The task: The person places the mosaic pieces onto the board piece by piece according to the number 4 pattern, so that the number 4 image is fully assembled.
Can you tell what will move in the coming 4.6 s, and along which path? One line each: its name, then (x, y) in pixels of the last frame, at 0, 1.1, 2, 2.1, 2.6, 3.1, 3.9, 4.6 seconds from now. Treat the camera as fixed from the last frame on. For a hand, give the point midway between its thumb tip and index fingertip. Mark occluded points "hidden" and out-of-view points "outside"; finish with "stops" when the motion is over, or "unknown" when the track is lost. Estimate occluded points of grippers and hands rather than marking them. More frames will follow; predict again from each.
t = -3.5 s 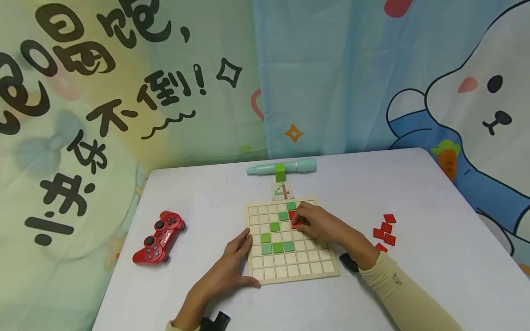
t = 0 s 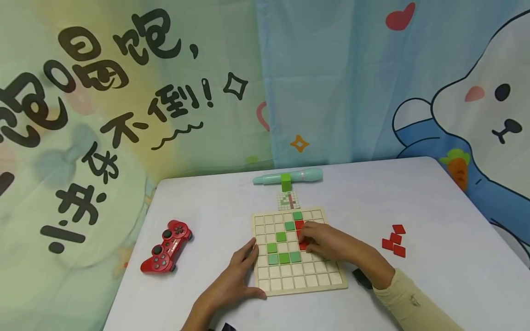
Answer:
red square mosaic tile: (399, 251) (399, 250) (376, 248) (359, 247) (311, 258) (306, 256) stops
right hand: (310, 244) (402, 243) (375, 248) (361, 248) (314, 257) (311, 256) (367, 234) (386, 243)

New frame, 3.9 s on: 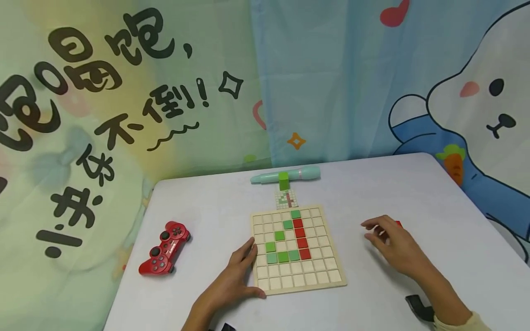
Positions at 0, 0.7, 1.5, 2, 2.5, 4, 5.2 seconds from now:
red square mosaic tile: (381, 239) (379, 239) (338, 254) (308, 264) stops
red square mosaic tile: (392, 233) (392, 233) (392, 233) (392, 233) (392, 233) (392, 231) (311, 272)
right hand: (365, 230) (384, 239) (344, 253) (314, 263) (313, 267) (397, 229) (318, 269)

